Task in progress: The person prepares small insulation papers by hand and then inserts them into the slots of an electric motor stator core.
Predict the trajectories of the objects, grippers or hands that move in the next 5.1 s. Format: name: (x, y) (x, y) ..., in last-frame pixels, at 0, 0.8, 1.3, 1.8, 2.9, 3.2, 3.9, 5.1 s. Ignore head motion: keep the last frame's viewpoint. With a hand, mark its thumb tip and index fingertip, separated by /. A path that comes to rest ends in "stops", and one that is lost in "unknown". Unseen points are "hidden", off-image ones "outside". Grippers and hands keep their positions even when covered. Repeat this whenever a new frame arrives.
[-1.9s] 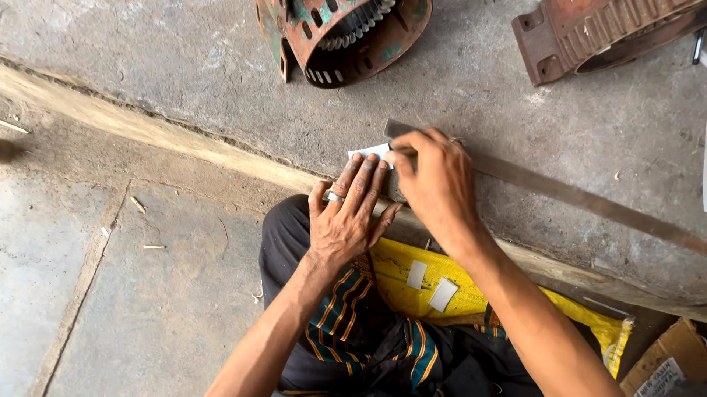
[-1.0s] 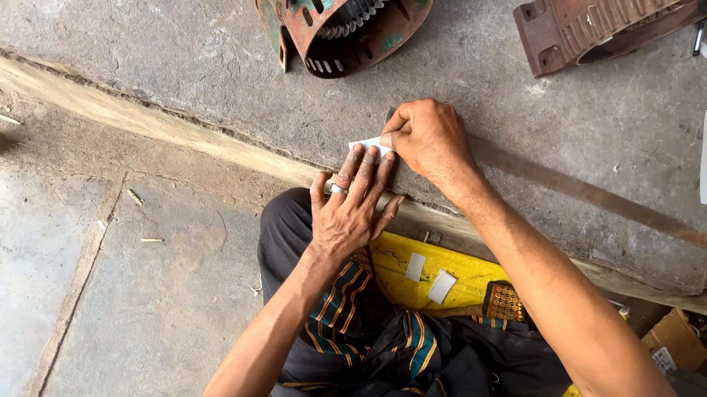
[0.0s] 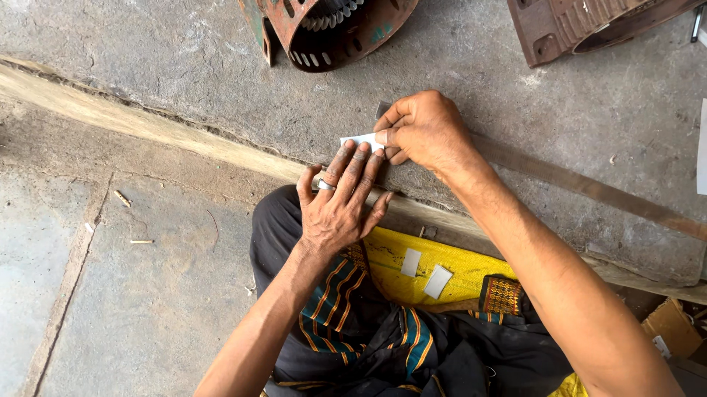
long steel ruler: (546, 174) (548, 174) (535, 185) (534, 176) (533, 168) stops
small white insulation paper: (363, 144) (361, 148) (355, 146) (357, 143) (353, 150) (354, 148) (355, 151) (357, 169)
left hand: (389, 194)/(377, 153) (396, 202)/(376, 151) (395, 201)/(369, 152) (394, 196)/(369, 149) (391, 198)/(367, 152) (386, 204)/(364, 153) (372, 200)/(359, 158) (373, 219)/(360, 183)
right hand: (380, 134)/(378, 130) (392, 125)/(394, 109) (378, 132)/(380, 115) (384, 137)/(380, 123) (384, 129)/(379, 113) (379, 133)/(380, 122) (393, 148)/(380, 144) (394, 167)/(380, 160)

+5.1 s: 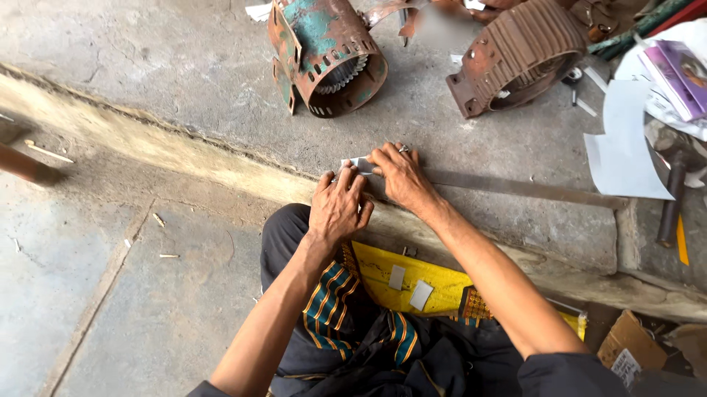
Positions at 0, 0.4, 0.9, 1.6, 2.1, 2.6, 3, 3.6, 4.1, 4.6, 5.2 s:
long steel ruler: (492, 184) (488, 181) (480, 167) (499, 191) (519, 192) (560, 199) stops
small white insulation paper: (357, 165) (352, 160) (355, 161) (350, 185) (293, 238) (392, 250) (453, 286) (453, 302) (481, 296) (456, 293) (461, 290)
left hand: (369, 203)/(359, 176) (368, 202)/(363, 167) (366, 209)/(364, 170) (331, 194)/(341, 182) (295, 232)/(298, 226) (376, 251)/(386, 239) (438, 290)/(453, 276) (429, 303)/(428, 284) (479, 302)/(469, 280) (445, 292)/(442, 286) (455, 295)/(451, 283)
right hand: (382, 166)/(373, 162) (369, 163)/(370, 153) (368, 147)/(367, 135) (422, 196)/(424, 199) (461, 189)/(458, 187) (461, 223)/(458, 204) (453, 294)/(443, 292) (473, 312)/(463, 296) (484, 305)/(475, 285) (463, 298)/(459, 283) (466, 295)/(460, 283)

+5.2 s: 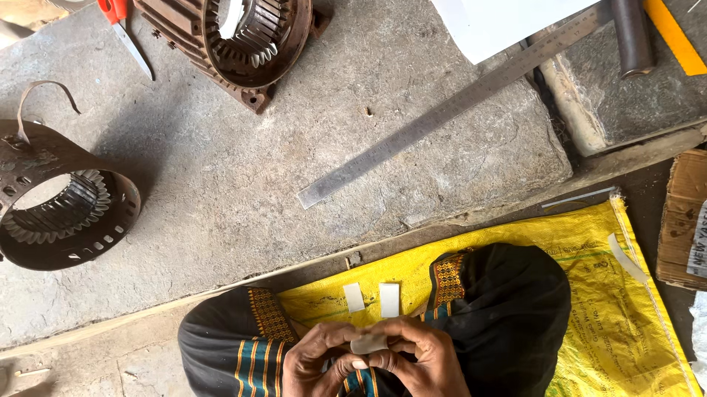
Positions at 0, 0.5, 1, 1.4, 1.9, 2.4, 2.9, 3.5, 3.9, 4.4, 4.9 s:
small white insulation paper: (369, 343) (366, 332) (353, 319) (351, 312) (338, 270) (309, 25) (312, 14) (306, 18) (308, 15) (309, 13) (297, 9)
left hand: (361, 358)/(357, 336) (358, 339)/(352, 323) (348, 324)/(344, 316) (353, 318)/(348, 308) (330, 282)/(322, 261) (187, 101)/(197, 84) (189, 93)/(203, 79) (186, 88)/(200, 76) stops
right hand: (367, 358)/(365, 332) (358, 348)/(361, 324) (350, 325)/(353, 309) (361, 321)/(363, 309) (359, 273)/(360, 260) (304, 25)/(297, 17) (305, 12)/(298, 5) (301, 18)/outside (304, 14)/outside (310, 26)/(311, 1) (305, 18)/(304, 3)

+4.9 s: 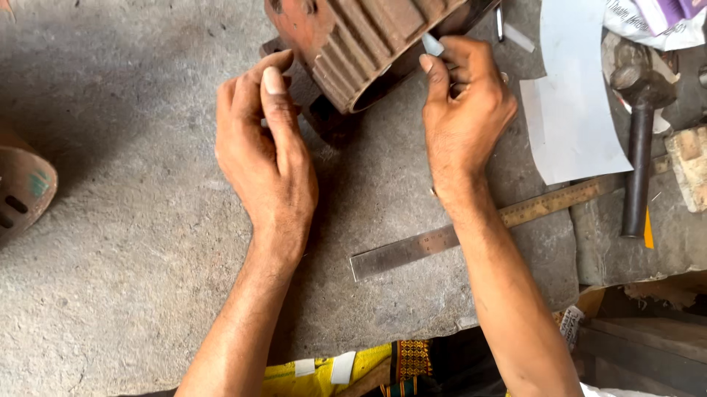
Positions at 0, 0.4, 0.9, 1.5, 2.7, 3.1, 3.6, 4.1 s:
rusty finned motor stator: (368, 31) (368, 31) (369, 14) (371, 26) (359, 25) (360, 26) (365, 27) (391, 44)
left hand: (273, 83)/(287, 63) (261, 80)/(277, 57) outside outside outside outside outside (327, 27)/(344, 32)
right hand: (432, 59)/(448, 46) (431, 50)/(459, 31) (424, 46)/(456, 17) (434, 44)/(462, 32) (430, 37)/(464, 30) (434, 39)/(462, 32) (445, 35)/(462, 28) (462, 41)/(466, 19)

